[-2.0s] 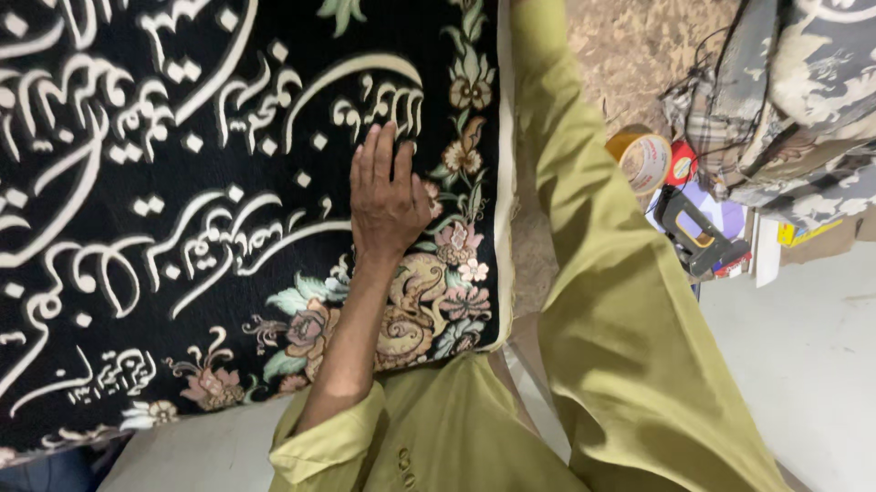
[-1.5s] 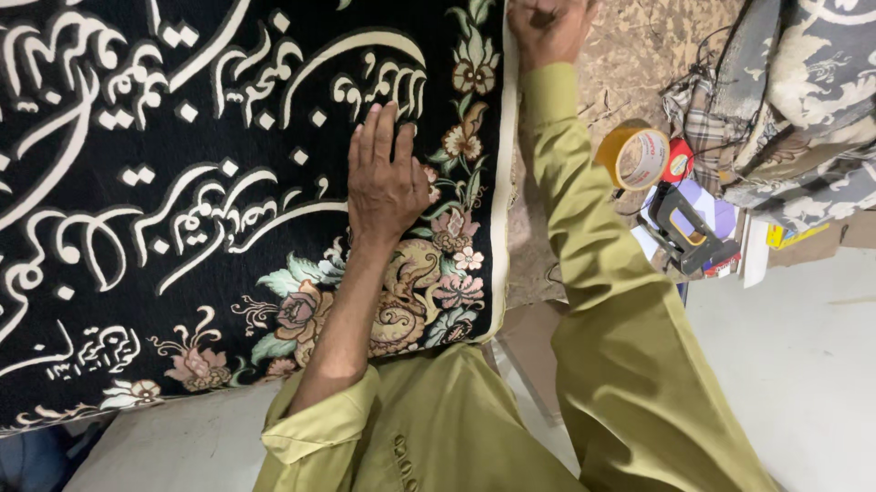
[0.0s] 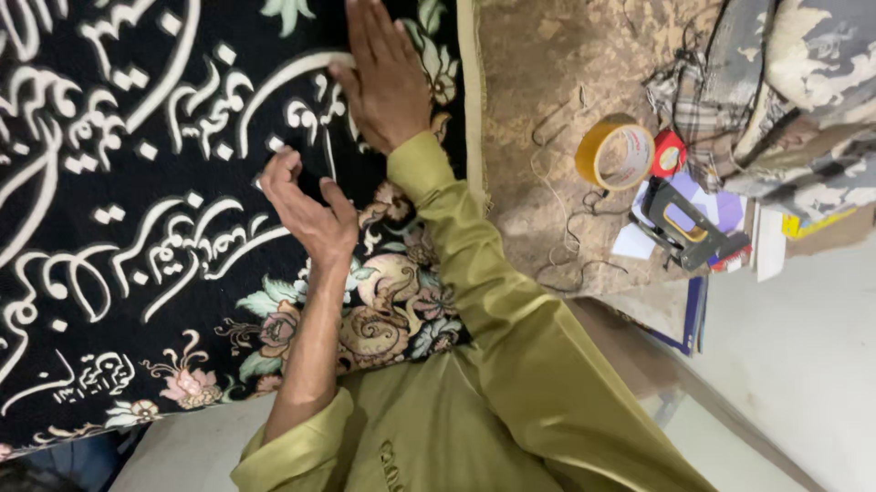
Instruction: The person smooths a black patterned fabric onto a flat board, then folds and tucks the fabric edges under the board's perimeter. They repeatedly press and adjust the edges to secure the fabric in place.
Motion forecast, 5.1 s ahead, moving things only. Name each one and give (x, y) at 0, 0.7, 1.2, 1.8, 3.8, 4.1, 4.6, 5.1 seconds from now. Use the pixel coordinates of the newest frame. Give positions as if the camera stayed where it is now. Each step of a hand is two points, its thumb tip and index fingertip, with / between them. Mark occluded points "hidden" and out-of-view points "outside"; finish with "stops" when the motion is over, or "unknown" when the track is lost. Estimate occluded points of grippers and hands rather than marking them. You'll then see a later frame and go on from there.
black calligraphy fabric with floral border: (212, 171) (199, 175) (202, 169) (205, 173) (234, 233) (237, 219) (244, 226) (244, 243)
left hand: (322, 183)/(294, 154) (326, 174)/(304, 151) (321, 190)/(302, 173) (325, 184)/(306, 167) (214, 286)/(186, 257) (217, 288)/(186, 266) (218, 287)/(187, 265) (221, 282)/(192, 258)
right hand: (330, 59)/outside (336, 13)/outside (258, 39)/(289, 3) (387, 7)/outside (278, 220)/(280, 172) (275, 210)/(296, 140) (425, 156)/(445, 116) (472, 102)/(485, 99)

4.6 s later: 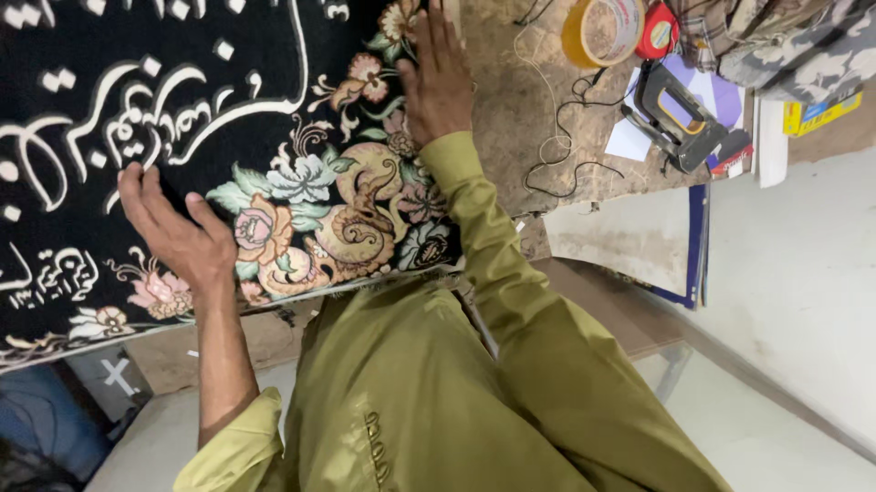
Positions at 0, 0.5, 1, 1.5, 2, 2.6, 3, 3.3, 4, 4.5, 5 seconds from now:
black calligraphy fabric with floral border: (212, 123) (213, 144) (238, 157) (253, 173) (255, 177) (238, 162) (237, 167) (244, 170) (264, 172) (267, 177) (245, 159)
left hand: (187, 191)/(153, 169) (191, 186)/(159, 162) (192, 185)/(164, 159) (191, 185)/(161, 153) (189, 182)/(158, 149) (223, 173)/(157, 144) (475, 253)/(449, 195) (466, 256)/(450, 202) (438, 266)/(429, 215) (461, 219)/(408, 164) (434, 180)/(368, 129)
right hand: (405, 59)/(424, 12) outside (472, 101)/(469, 90) (477, 164)/(477, 156) (474, 207)/(477, 197) (471, 209)/(474, 212) (512, 193)/(477, 209) (474, 210)/(465, 205) (464, 212)/(458, 209) stops

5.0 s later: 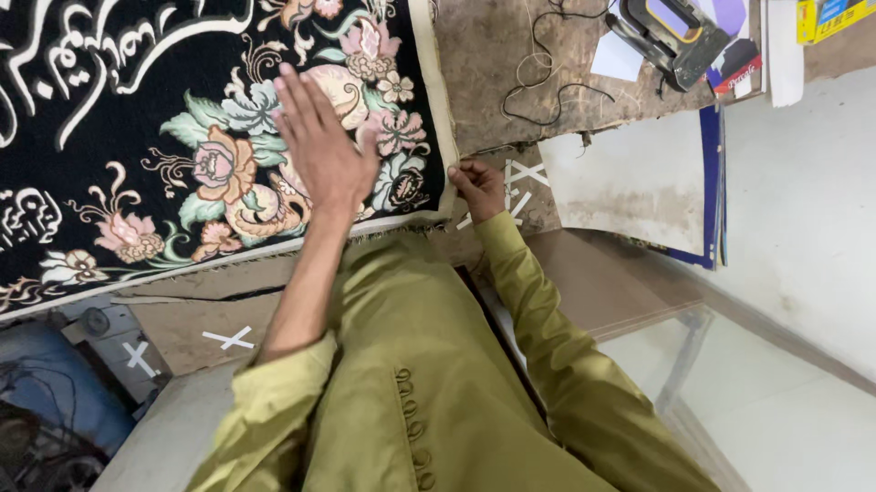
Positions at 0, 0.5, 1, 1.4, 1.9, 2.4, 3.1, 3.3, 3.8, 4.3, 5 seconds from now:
black calligraphy fabric with floral border: (205, 96) (178, 71) (168, 88) (146, 90) (105, 51) (32, 42) outside (8, 65) (14, 73) (20, 36) (19, 28)
left hand: (407, 116)/(335, 63) (395, 102)/(346, 40) (323, 103)/(274, 57) (328, 101)/(281, 54) (342, 112)/(300, 65) (78, 157)/outside outside (33, 180)/outside (72, 137)/(35, 68) (267, 122)/(228, 40) (265, 137)/(227, 57)
right hand: (444, 158)/(441, 155) (456, 124)/(470, 118) outside outside outside outside (200, 204)/(222, 156) (195, 215)/(225, 166) (208, 216)/(223, 175) (194, 236)/(197, 197) (195, 233)/(201, 208)

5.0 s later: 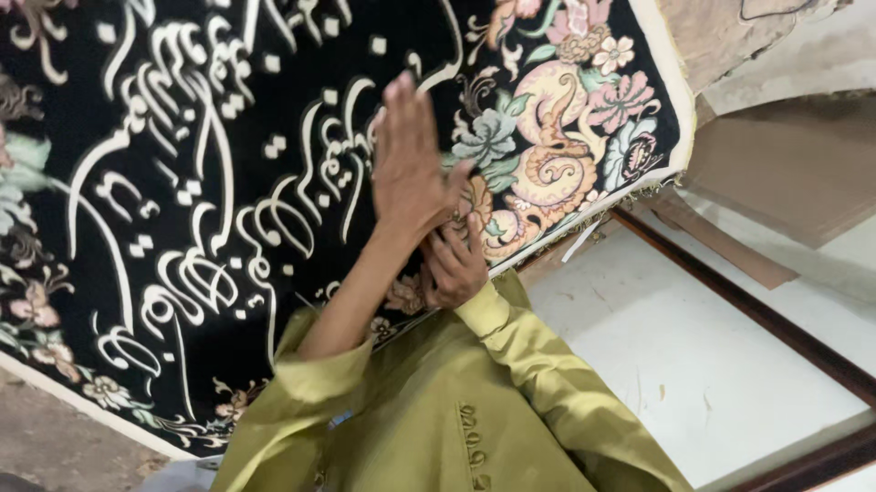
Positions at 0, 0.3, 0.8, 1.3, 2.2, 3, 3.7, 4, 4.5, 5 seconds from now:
black calligraphy fabric with floral border: (267, 150) (270, 158) (269, 130) (282, 132) (295, 120) (298, 112) (317, 102) (312, 115) (313, 109) (261, 142)
left hand: (470, 155)/(411, 95) (526, 112)/(488, 35) (443, 148)/(368, 97) (592, 48)/outside (618, 1)/outside outside (635, 54)/outside (631, 38)/outside (608, 109)/(586, 40) (326, 265)/(267, 231)
right hand: (427, 265)/(425, 242) (425, 269)/(421, 247) (417, 272)/(412, 249) (408, 282)/(401, 258) (399, 289)/(394, 264) (396, 287)/(394, 263) (384, 290)/(380, 271) (395, 285)/(390, 268) (379, 291)/(375, 268) (399, 250)/(380, 225)

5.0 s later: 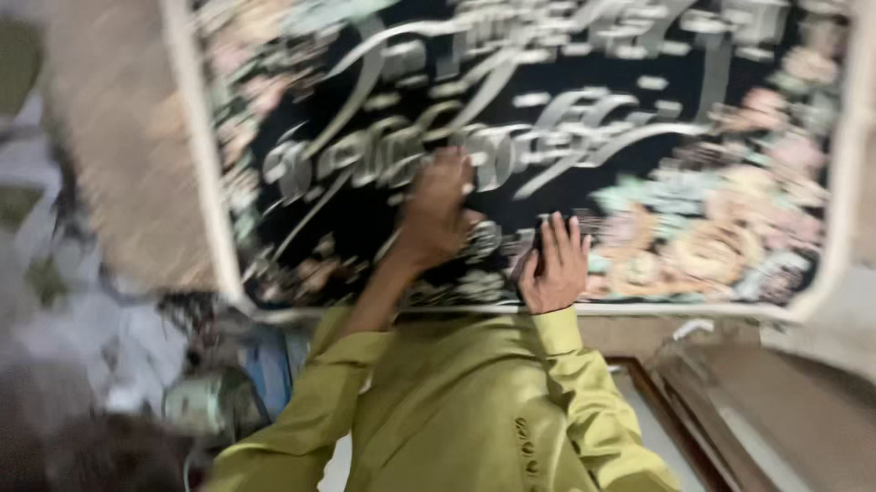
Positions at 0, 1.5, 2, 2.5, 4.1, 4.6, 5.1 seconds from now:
black calligraphy fabric with floral border: (513, 102) (419, 151) (410, 164) (441, 176) (464, 179) (469, 155) (455, 173)
left hand: (479, 217)/(464, 162) (255, 226)/(235, 204) (250, 235)/(230, 210) (263, 221)/(246, 199) (362, 199)/(343, 167) stops
right hand: (528, 247)/(535, 217) (265, 244)/(289, 184) (271, 242)/(289, 179) (312, 227)/(342, 173) (539, 197)/(565, 156) (692, 141)/(704, 143) unknown

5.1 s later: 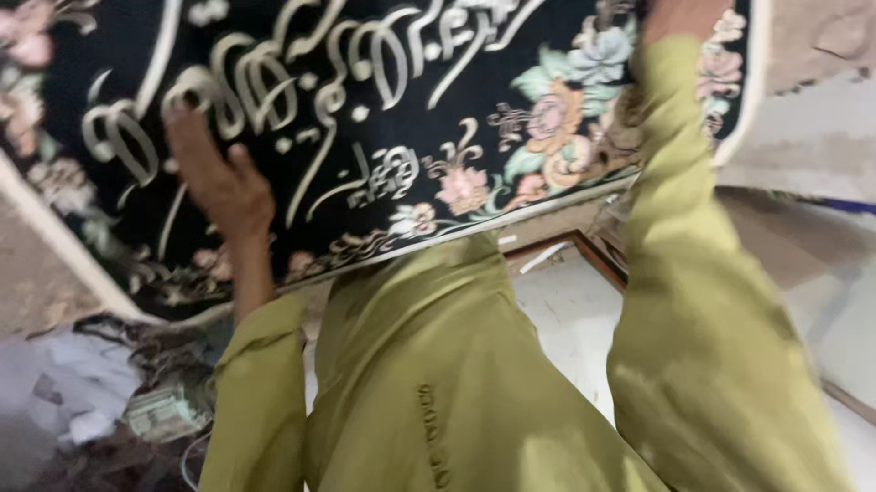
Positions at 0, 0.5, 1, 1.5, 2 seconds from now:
black calligraphy fabric with floral border: (342, 89) (357, 98) (373, 36) outside (493, 7)
left hand: (235, 143)/(195, 108) (227, 139)/(190, 99) (257, 118)/(228, 82) (648, 9)/outside (632, 21)/(638, 11)

